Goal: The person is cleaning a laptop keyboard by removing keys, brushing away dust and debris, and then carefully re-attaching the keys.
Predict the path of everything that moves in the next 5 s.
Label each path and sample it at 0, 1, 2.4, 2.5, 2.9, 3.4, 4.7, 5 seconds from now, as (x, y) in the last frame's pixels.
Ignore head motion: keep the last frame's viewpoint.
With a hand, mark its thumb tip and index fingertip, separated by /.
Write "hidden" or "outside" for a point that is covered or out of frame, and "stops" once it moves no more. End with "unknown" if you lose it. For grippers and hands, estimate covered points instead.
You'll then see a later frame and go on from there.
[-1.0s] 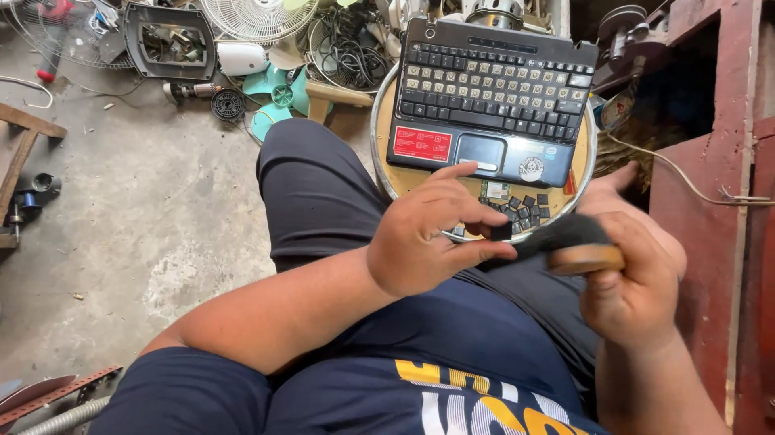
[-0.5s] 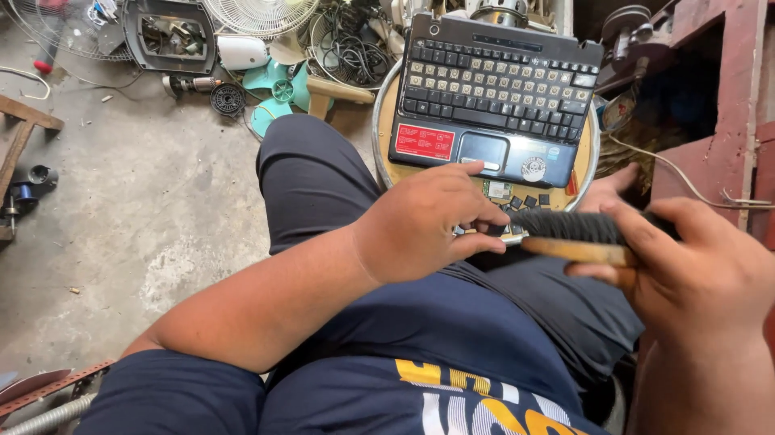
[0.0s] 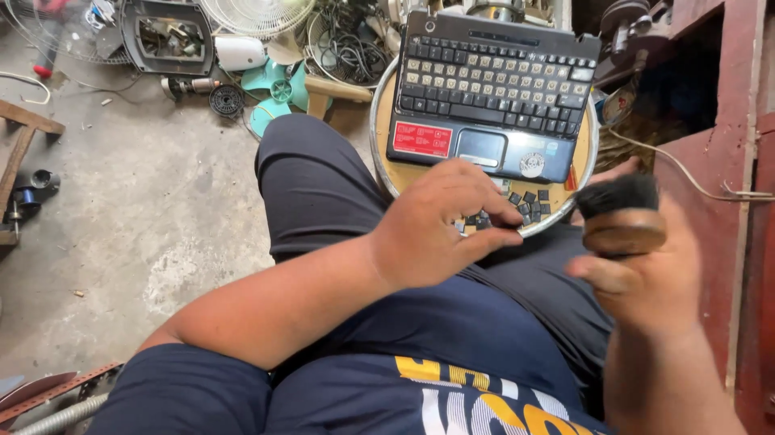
wooden brush with black bristles: (621, 217) (657, 218) (591, 244) (587, 265) (569, 261) (563, 257) (568, 254) (564, 237)
small black keycap: (513, 226) (526, 207) (506, 235) (509, 235) (514, 249) (505, 241) (516, 237) (512, 232)
left hand: (510, 241)/(511, 218) (514, 217)/(526, 203) (494, 239)/(510, 245) (496, 243)/(511, 243) (504, 254)/(515, 255) (496, 245)/(509, 246) (501, 234)/(516, 227) (497, 236)/(506, 213)
right hand: (558, 265)/(590, 239) (598, 266)/(602, 197) (580, 284)/(592, 250) (572, 303)/(580, 249) (556, 295)/(573, 252) (551, 293)/(562, 255) (562, 281)/(581, 241) (549, 261)/(591, 220)

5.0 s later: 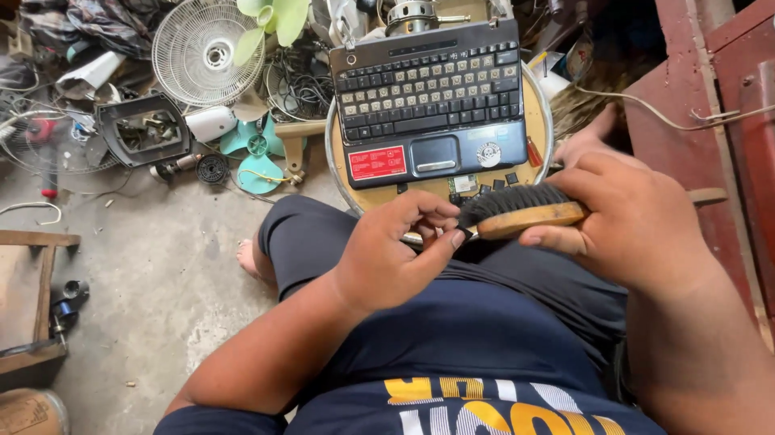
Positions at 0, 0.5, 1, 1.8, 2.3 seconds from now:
wooden brush with black bristles: (526, 213) (522, 202) (514, 208) (509, 178) (506, 156)
small black keycap: (464, 232) (454, 224) (452, 225) (448, 157) (443, 147)
left hand: (452, 240)/(452, 216) (443, 227)/(439, 223) (444, 223)/(436, 223) (442, 160)/(435, 152) (433, 151)/(430, 142)
right hand: (517, 243)/(548, 187) (516, 233)/(550, 182) (513, 239)/(542, 184) (512, 206)/(526, 142) (502, 181)/(539, 146)

